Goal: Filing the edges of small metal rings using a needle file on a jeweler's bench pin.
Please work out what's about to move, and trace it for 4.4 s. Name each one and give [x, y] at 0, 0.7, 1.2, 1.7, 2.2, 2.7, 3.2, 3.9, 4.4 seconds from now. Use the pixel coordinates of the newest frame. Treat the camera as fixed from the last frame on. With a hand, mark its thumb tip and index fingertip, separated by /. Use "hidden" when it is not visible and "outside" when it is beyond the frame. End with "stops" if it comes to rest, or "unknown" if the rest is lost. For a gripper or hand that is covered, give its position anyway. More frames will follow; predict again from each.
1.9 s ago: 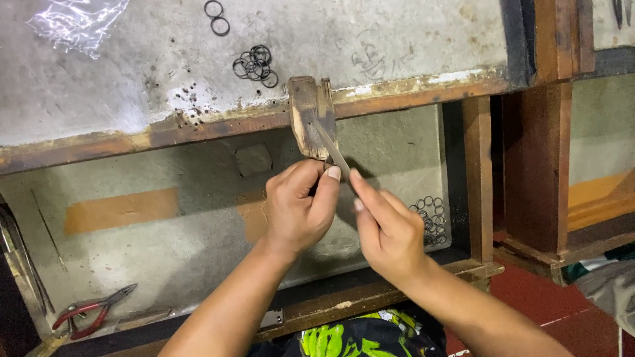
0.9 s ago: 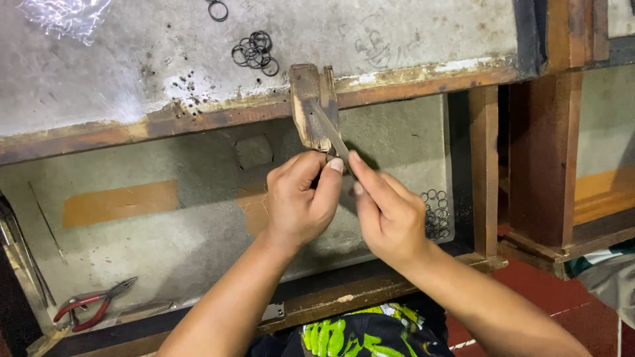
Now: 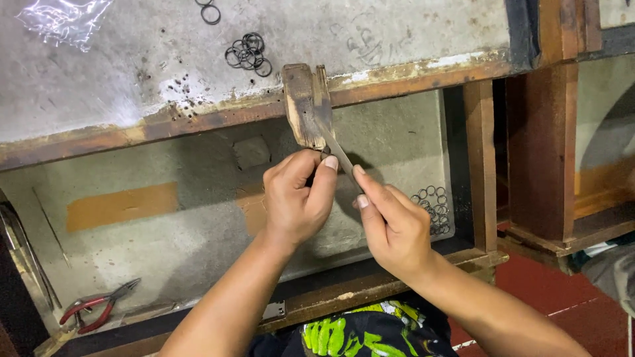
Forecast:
metal needle file: [338, 153] [365, 137] [370, 160] [383, 155] [384, 160] [385, 149] [382, 152] [357, 121] [359, 166]
small metal ring: [326, 154] [341, 185] [345, 194] [356, 184] [357, 185] [350, 186] [350, 182] [335, 164] [335, 158]
left hand: [328, 157]/[328, 180] [346, 188]/[348, 208] [344, 201]/[344, 215] [350, 192]/[346, 175] [344, 190]/[352, 186] [332, 185]/[347, 184] [339, 185]/[348, 180] [333, 170]/[341, 177] [335, 162]/[342, 173]
right hand: [366, 198]/[356, 170] [352, 182]/[342, 167] [357, 192]/[349, 185] [362, 188]/[359, 191] [348, 191]/[348, 190] [346, 183]/[346, 180] [359, 183]/[357, 184] [378, 169]/[358, 150] [386, 206]/[380, 176]

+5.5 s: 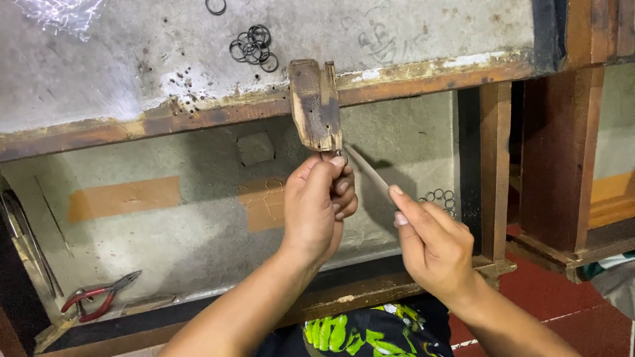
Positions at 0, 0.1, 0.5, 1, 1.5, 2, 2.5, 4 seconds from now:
metal needle file: [371, 174] [363, 173] [368, 174] [371, 176] [368, 173] [363, 173] [362, 173] [347, 100]
right hand: [401, 214]/[398, 191] [395, 211]/[388, 187] [403, 208]/[390, 188] [398, 220]/[398, 194] [401, 208]/[393, 188] [397, 207]/[387, 187] [397, 207]/[385, 188] [348, 158]/[338, 163]

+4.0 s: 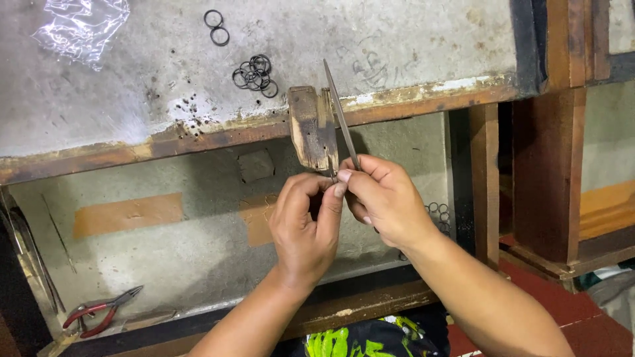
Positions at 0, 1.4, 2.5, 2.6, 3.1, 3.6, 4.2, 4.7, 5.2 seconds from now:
metal needle file: [342, 121] [364, 198] [363, 194] [363, 193] [369, 198] [370, 196] [372, 187] [358, 176] [361, 180]
left hand: [336, 183]/[331, 186] [336, 186]/[332, 183] [322, 178]/[344, 163] [329, 178]/[343, 165] [322, 176]/[342, 163] [326, 170]/[341, 163] [321, 174]/[342, 163] [318, 171]/[342, 162] [313, 177]/[340, 165]
right hand: [345, 175]/[335, 180] [400, 229]/[388, 211] [392, 230]/[387, 207] [390, 231]/[387, 207] [401, 238]/[397, 213] [400, 233]/[397, 210] [398, 221]/[396, 202] [388, 213]/[385, 194] [388, 217]/[387, 198]

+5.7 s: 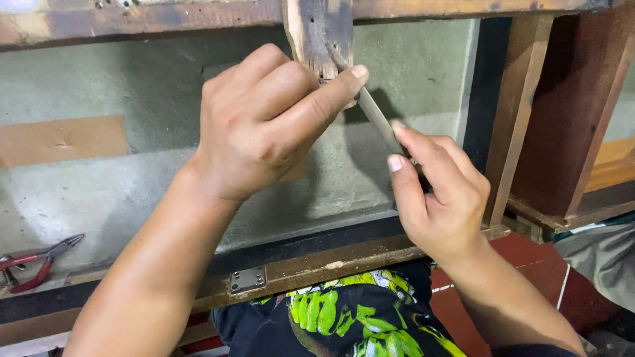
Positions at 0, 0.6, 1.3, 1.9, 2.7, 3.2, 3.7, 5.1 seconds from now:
metal needle file: [370, 107] [361, 91] [374, 83] [388, 58] [390, 67] [372, 87] [364, 116] [359, 113]
small metal ring: hidden hidden hidden hidden [350, 134] [347, 105] [338, 105] [340, 102]
left hand: [333, 84]/[360, 70] [316, 86]/[362, 71] [328, 87]/[357, 76] [334, 106]/[342, 108] [342, 138]/[346, 133] [347, 105]/[344, 119] [337, 109]/[342, 127] [341, 108]/[336, 132]
right hand: [398, 155]/[400, 126] [396, 140]/[392, 116] [404, 144]/[406, 112] [372, 134]/[362, 117] [359, 132]/[348, 142] [397, 158]/[393, 111] [398, 169]/[393, 129] [392, 159]/[390, 124]

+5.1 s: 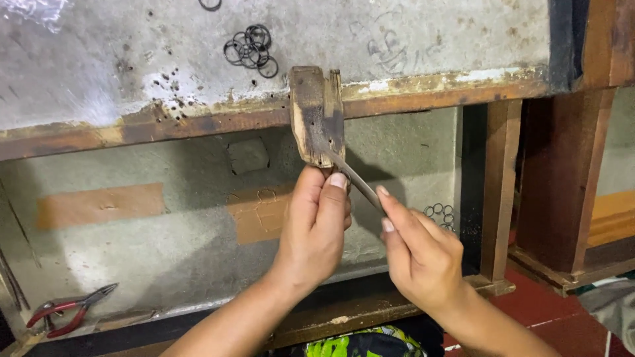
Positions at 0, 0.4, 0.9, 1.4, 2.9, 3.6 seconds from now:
metal needle file: [358, 182] [362, 188] [365, 187] [360, 179] [347, 157] [355, 174]
left hand: [342, 180]/[338, 200] [337, 179]/[339, 195] [337, 176]/[348, 186] stops
right hand: [389, 222]/[385, 194] [393, 229]/[389, 202] [393, 226]/[389, 201] [390, 221]/[387, 196] [376, 203]/[376, 175] [380, 221]/[381, 190]

